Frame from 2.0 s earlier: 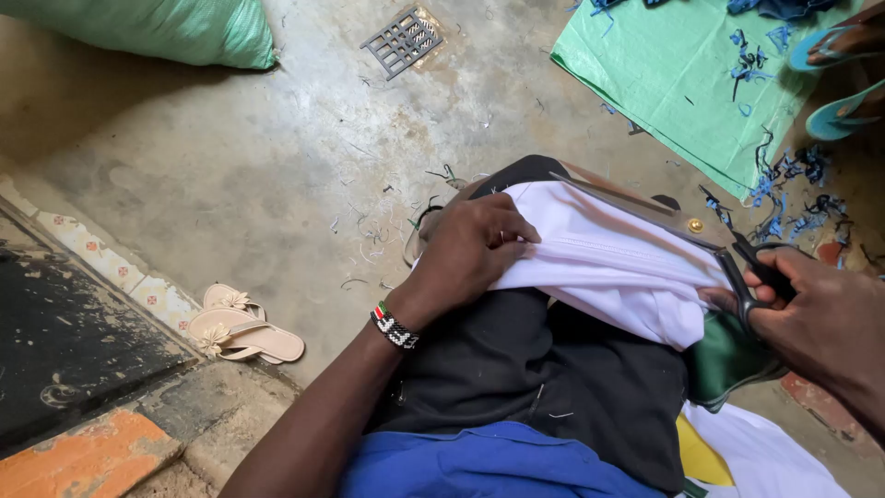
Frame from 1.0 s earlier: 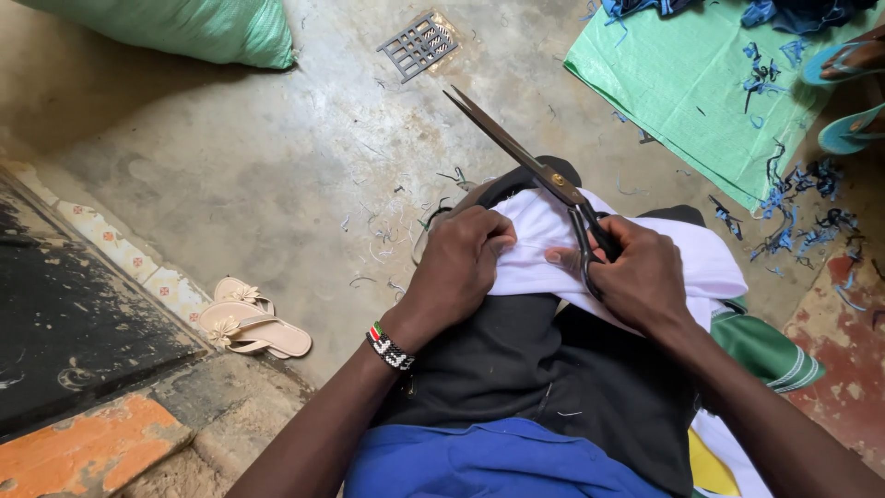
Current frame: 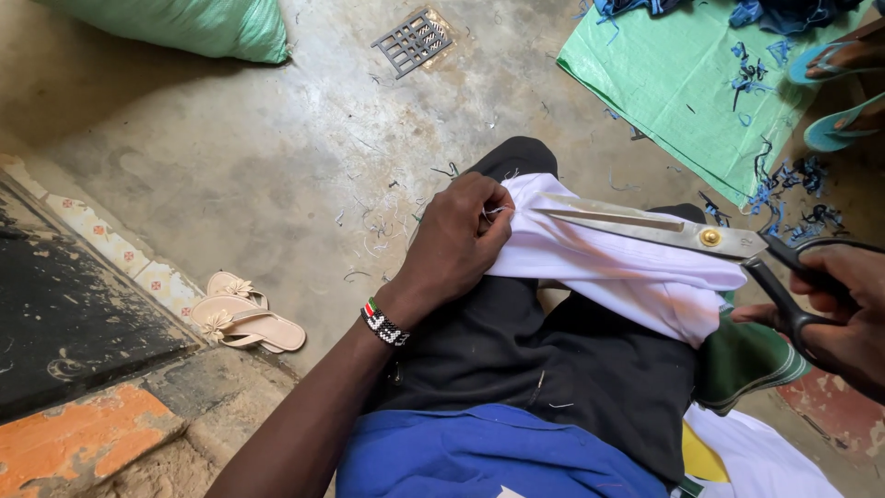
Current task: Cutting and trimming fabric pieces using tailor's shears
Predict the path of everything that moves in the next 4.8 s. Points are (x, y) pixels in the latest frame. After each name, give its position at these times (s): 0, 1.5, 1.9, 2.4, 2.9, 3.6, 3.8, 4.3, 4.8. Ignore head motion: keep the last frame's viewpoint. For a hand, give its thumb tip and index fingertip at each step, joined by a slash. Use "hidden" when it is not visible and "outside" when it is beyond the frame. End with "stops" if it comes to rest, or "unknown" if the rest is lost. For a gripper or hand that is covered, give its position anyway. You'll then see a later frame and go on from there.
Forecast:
black-handled tailor's shears: (709, 238) (664, 264) (678, 256) (661, 265) (654, 269) (672, 259) (685, 254) (676, 265) (680, 262)
left hand: (504, 211)/(502, 219) (510, 211)/(506, 219) (509, 225)/(498, 208) (494, 213)/(495, 219) (498, 213)/(500, 215) (395, 164)/(396, 160) (369, 187)/(325, 130) (515, 220)/(524, 219) (508, 199)/(507, 204)
right hand: (792, 324)/(801, 296) (765, 320)/(758, 309) (713, 322)/(763, 321) (755, 330)/(737, 300) (737, 335)/(740, 324) (683, 331)/(738, 326) (697, 330)/(746, 319) (729, 326)/(753, 329) (705, 329)/(740, 322)

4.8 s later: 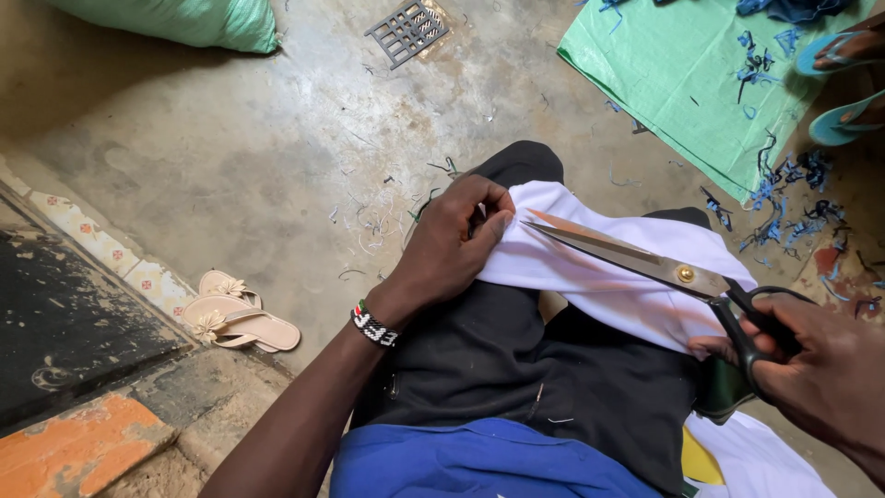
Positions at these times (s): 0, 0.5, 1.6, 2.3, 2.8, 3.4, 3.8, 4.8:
black-handled tailor's shears: (684, 274) (679, 274) (645, 258) (573, 178) (700, 105) outside outside (665, 299)
white jersey with green trim: (602, 274) (604, 277) (596, 269) (570, 245) (610, 234) (724, 239) (720, 216) (576, 228)
left hand: (507, 213)/(505, 217) (516, 218)/(511, 221) (500, 209)/(499, 215) (483, 261)/(458, 199) (483, 201)/(502, 156) (598, 135)/(615, 115) (650, 20)/outside (675, 344)/(649, 314)
right hand: (710, 346)/(746, 338) (780, 359)/(765, 326) (736, 329)/(737, 309) (574, 267)/(621, 249) (714, 192)/(725, 182) outside (862, 411)/outside (647, 371)/(673, 372)

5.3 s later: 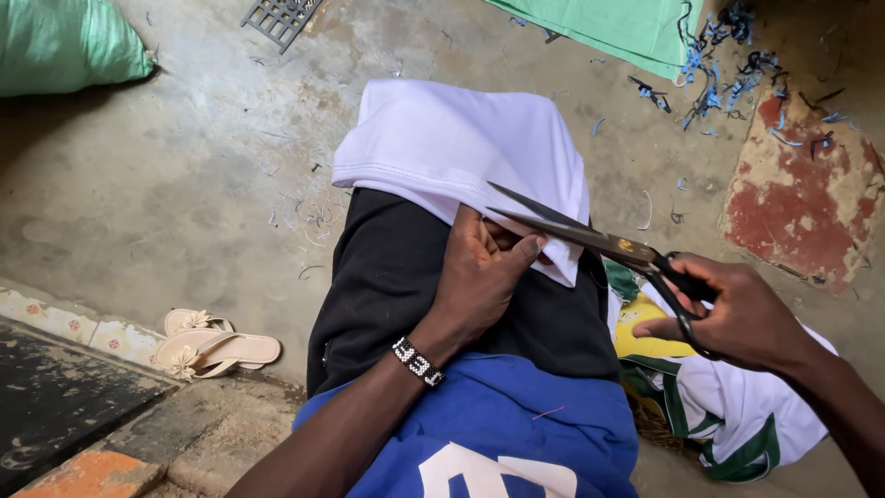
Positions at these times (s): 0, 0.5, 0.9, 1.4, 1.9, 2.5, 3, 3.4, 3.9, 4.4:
black-handled tailor's shears: (622, 248) (622, 251) (615, 255) (611, 252) (597, 244) (597, 250) (584, 241) (583, 242) (588, 249) (562, 235)
left hand: (545, 238)/(518, 213) (540, 237)/(519, 206) (540, 239)/(519, 199) (521, 233)/(503, 213) (530, 237)/(500, 199) (495, 210)/(477, 190) (513, 225)/(478, 200) (511, 223)/(478, 194) (472, 193)/(456, 208) (485, 213)/(453, 187)
right hand: (635, 334)/(691, 310) (637, 340)/(703, 308) (630, 342)/(700, 309) (618, 348)/(684, 309) (603, 344)/(670, 302) (601, 348)/(672, 310) (587, 331)/(658, 299) (586, 348)/(652, 300) (591, 345)/(660, 312) (567, 333)/(633, 301)

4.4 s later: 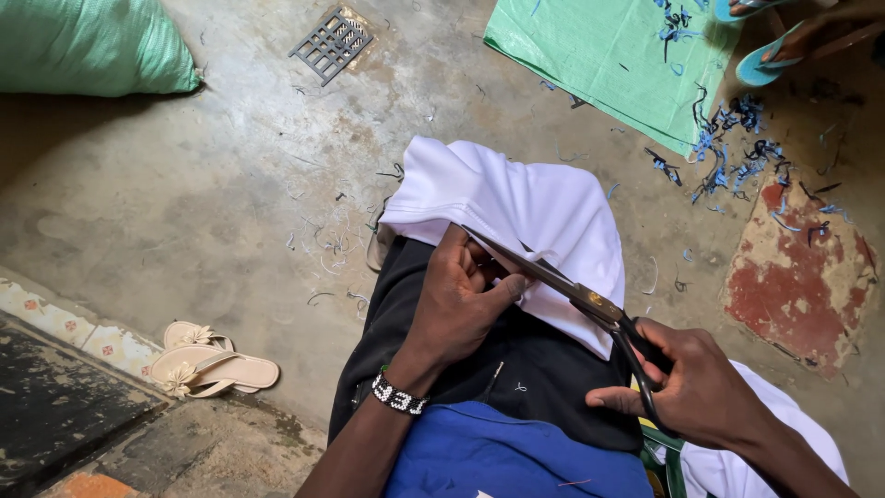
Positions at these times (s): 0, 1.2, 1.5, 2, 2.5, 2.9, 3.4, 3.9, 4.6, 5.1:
black-handled tailor's shears: (593, 302) (595, 309) (585, 296) (587, 292) (577, 278) (575, 292) (568, 283) (566, 272) (592, 279) (565, 274)
left hand: (534, 279)/(505, 249) (509, 255)/(495, 245) (518, 270)/(495, 239) (527, 271)/(496, 224) (526, 272)/(487, 203) (503, 264)/(479, 230) (511, 259)/(483, 213) (512, 260)/(476, 202) (516, 259)/(477, 186) (523, 261)/(480, 181)
right hand: (591, 400)/(659, 376) (593, 411)/(662, 387) (582, 398)/(646, 368) (589, 401)/(661, 367) (580, 368)/(645, 348) (575, 394)/(639, 360) (573, 368)/(630, 354) (568, 350)/(633, 342) (591, 369)/(641, 357) (556, 359)/(610, 354)

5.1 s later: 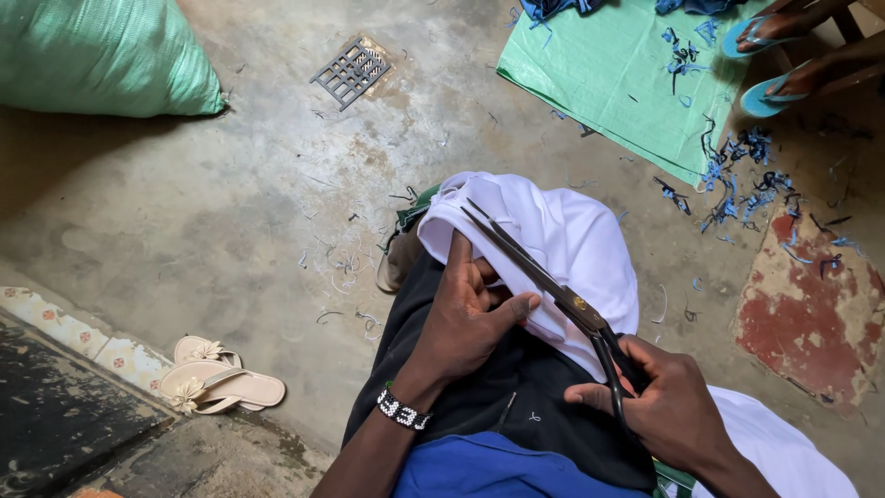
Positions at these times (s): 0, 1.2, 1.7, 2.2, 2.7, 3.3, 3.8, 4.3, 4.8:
black-handled tailor's shears: (577, 306) (580, 203) (820, 157) (843, 136) (869, 112) outside outside (664, 322) (638, 330)
white jersey with green trim: (542, 246) (530, 243) (570, 250) (727, 282) (697, 261) (732, 213) (717, 206) (524, 276) (533, 291)
left hand: (538, 295)/(496, 215) (537, 281)/(540, 229) (428, 237)/(440, 193) (489, 196)/(473, 176) (767, 224)/(754, 245) (721, 206)/(676, 193) (532, 128)/(560, 122) (333, 317)/(368, 313) (542, 352)/(527, 324)
right hand: (567, 391)/(622, 389) (539, 299)/(572, 282) (723, 261)/(758, 255) outside/(879, 333) (769, 232)/(798, 231) (867, 195)/outside outside (665, 403)/(654, 388) (644, 419)/(661, 393)

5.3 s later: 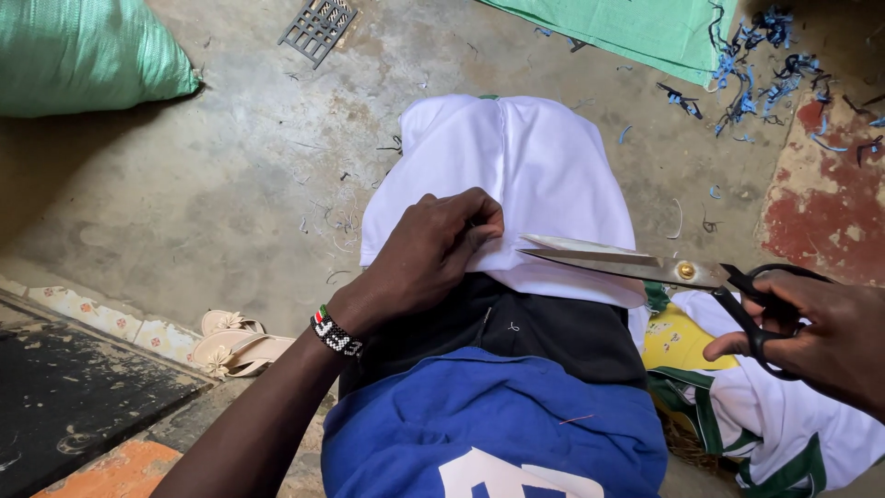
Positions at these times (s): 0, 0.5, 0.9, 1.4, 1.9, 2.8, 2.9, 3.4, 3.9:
black-handled tailor's shears: (684, 271) (665, 271) (621, 183) (473, 181) (493, 160) outside outside (583, 145) (587, 199)
white jersey with green trim: (505, 187) (498, 186) (510, 197) (494, 171) (494, 172) (642, 99) (633, 76) (521, 160) (494, 160)
left hand: (496, 228)/(492, 233) (500, 230)/(491, 240) (436, 162)/(429, 149) (384, 270)/(382, 233) (389, 181)/(373, 164) (431, 33)/outside outside (448, 131)/(443, 129) (561, 222)/(545, 204)
right hand: (705, 356)/(766, 322) (760, 325)/(777, 326) (611, 292)/(636, 247) (502, 256)/(529, 241) (524, 238)/(542, 217) (883, 131)/outside (857, 147)/outside (560, 239)/(582, 227) (582, 281)/(601, 271)

